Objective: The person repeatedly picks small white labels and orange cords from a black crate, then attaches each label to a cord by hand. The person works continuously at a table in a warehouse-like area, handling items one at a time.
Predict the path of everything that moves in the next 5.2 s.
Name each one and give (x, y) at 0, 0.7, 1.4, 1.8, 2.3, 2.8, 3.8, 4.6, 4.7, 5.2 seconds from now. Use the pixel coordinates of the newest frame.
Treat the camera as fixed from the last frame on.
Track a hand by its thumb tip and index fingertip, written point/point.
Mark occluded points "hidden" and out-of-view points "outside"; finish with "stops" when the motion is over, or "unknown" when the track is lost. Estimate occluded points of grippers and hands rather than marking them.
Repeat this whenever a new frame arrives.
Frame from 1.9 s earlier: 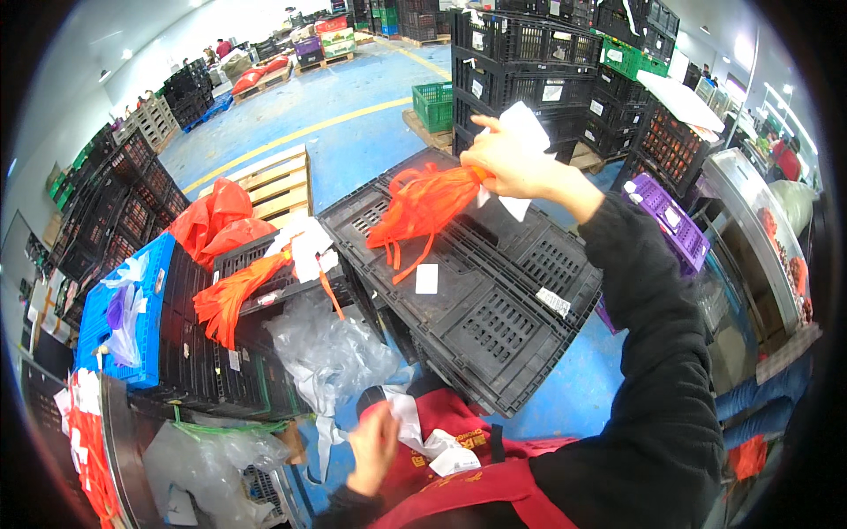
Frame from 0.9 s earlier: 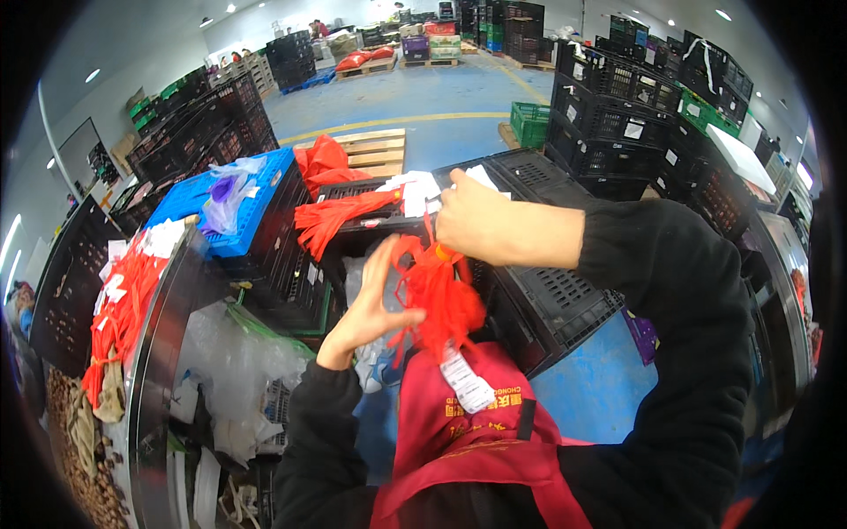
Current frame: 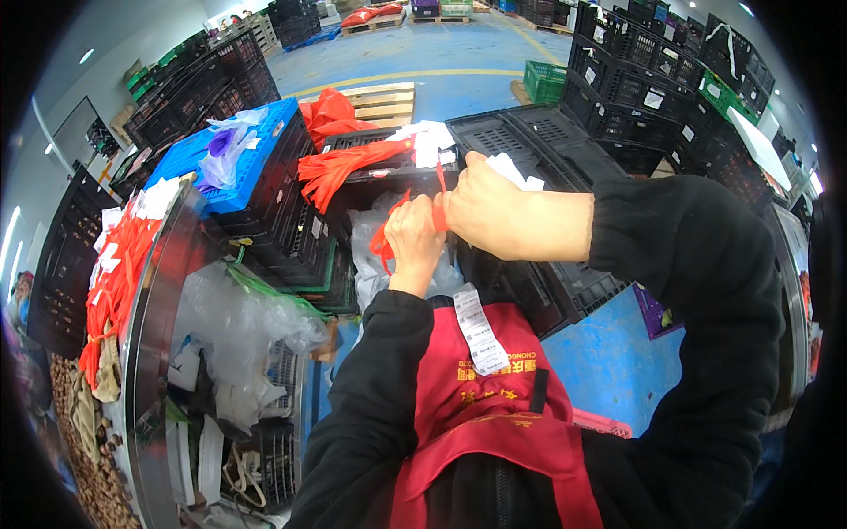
bundle of orange cords with white tags: (441, 212) (448, 230) (527, 238) (552, 197) stops
strip of white printed labels: (479, 333) (479, 333) (479, 333) (479, 333) (479, 333) (479, 333) (466, 339) (478, 307) stops
left hand: (439, 199)/(427, 216) (402, 218)/(390, 235) (462, 201)/(444, 206) (487, 192)/(506, 149) (439, 300)/(439, 304) (454, 303)/(442, 301) (441, 347)/(436, 311) (471, 302)/(469, 282) (470, 300)/(469, 284) (479, 297)/(476, 278)
right hand: (484, 223)/(480, 213) (518, 232)/(512, 222) (613, 263)/(608, 252) (653, 250)/(669, 220) (581, 245)/(580, 232) (521, 251)/(519, 240) (534, 238)/(530, 228) (505, 261)/(498, 256) stops

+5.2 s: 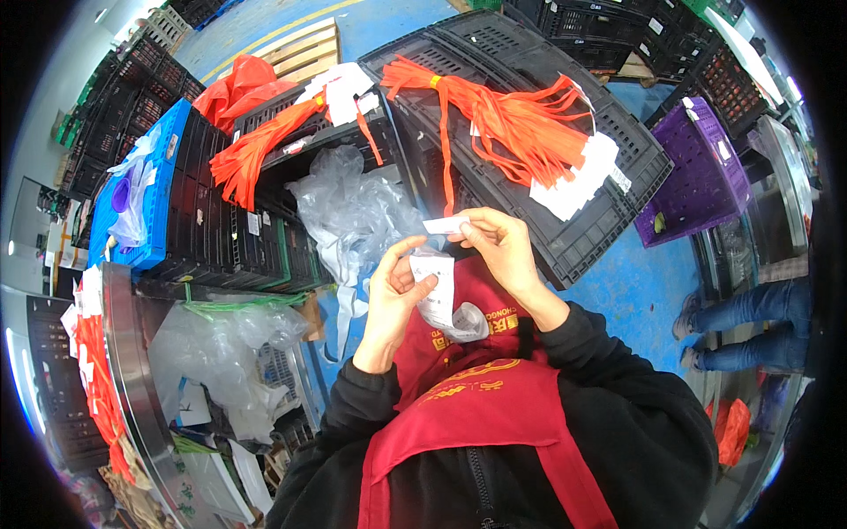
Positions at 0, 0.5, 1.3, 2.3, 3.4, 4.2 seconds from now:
bundle of orange cords with white tags: (503, 119) (503, 119) (503, 119) (503, 131) (508, 94) (507, 99)
strip of white printed labels: (439, 294) (446, 297) (453, 282) (478, 355) (485, 321) (468, 320)
left hand: (437, 276)/(430, 251) (434, 278)/(431, 257) (440, 251)/(441, 242) (477, 356)/(488, 358) (488, 340)/(499, 319) (461, 305)/(463, 292)
right hand: (462, 225)/(454, 219) (458, 229)/(450, 221) (457, 240)/(446, 230) (422, 304)/(402, 291) (525, 184)/(535, 175) (549, 241)/(543, 220)

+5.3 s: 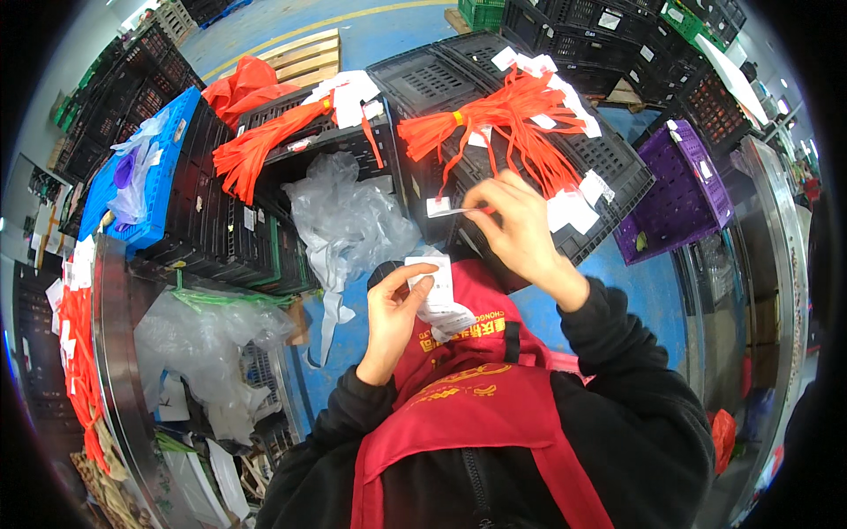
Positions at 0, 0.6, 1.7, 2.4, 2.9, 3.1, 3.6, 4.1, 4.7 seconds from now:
strip of white printed labels: (437, 294) (455, 289) (476, 324) (457, 274) (457, 286) (463, 282) (469, 275) (458, 277) (470, 289)
left hand: (433, 289)/(429, 260) (451, 265)/(450, 259) (472, 324)/(477, 314) (461, 275)/(455, 239) (458, 264)/(457, 260) (464, 260)/(460, 257) (458, 259)/(455, 261) (446, 269)/(446, 279) (458, 286)/(459, 262)
right hand: (475, 217)/(477, 209) (481, 243)/(471, 234) (473, 247)/(463, 231) (527, 190)/(523, 182) (483, 232)/(473, 222) (479, 238)/(473, 231) (486, 244)/(477, 237) (481, 237)/(484, 229) (552, 206)/(541, 196)

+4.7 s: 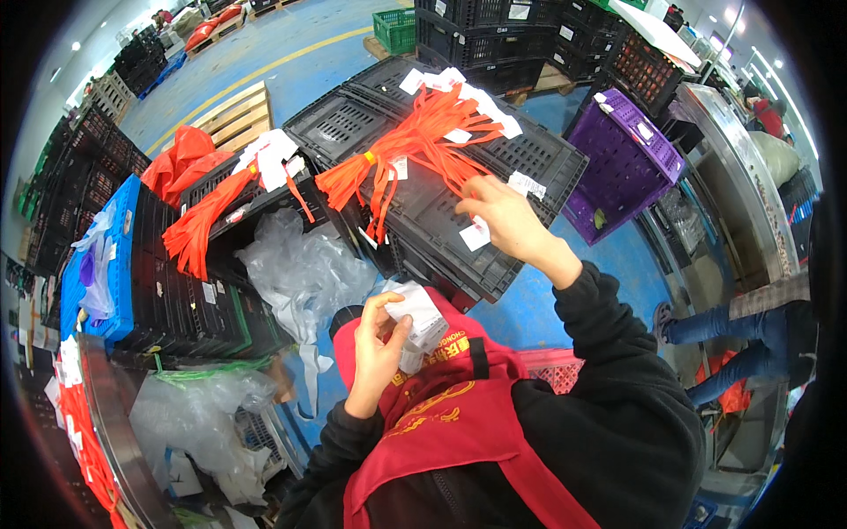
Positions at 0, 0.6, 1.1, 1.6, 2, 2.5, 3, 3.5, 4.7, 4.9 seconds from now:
strip of white printed labels: (418, 320) (402, 312) (405, 321) (413, 292) (416, 289) (418, 333) (435, 332) stops
left hand: (407, 320)/(401, 298) (400, 309)/(377, 280) (396, 301)/(395, 297) (403, 270)/(397, 291) (399, 263)/(403, 269) (362, 294)/(397, 313) (434, 329)/(432, 306) (431, 329)/(435, 322) (430, 329)/(436, 316) (426, 331)/(431, 315)
right hand: (481, 219)/(467, 213) (491, 216)/(479, 209) (443, 213)/(445, 202) (421, 253)/(410, 240) (422, 259)/(407, 248) (403, 253)/(405, 247) (494, 205)/(497, 189) (492, 182)/(472, 146) (531, 156)/(523, 144) (486, 211)/(473, 197)

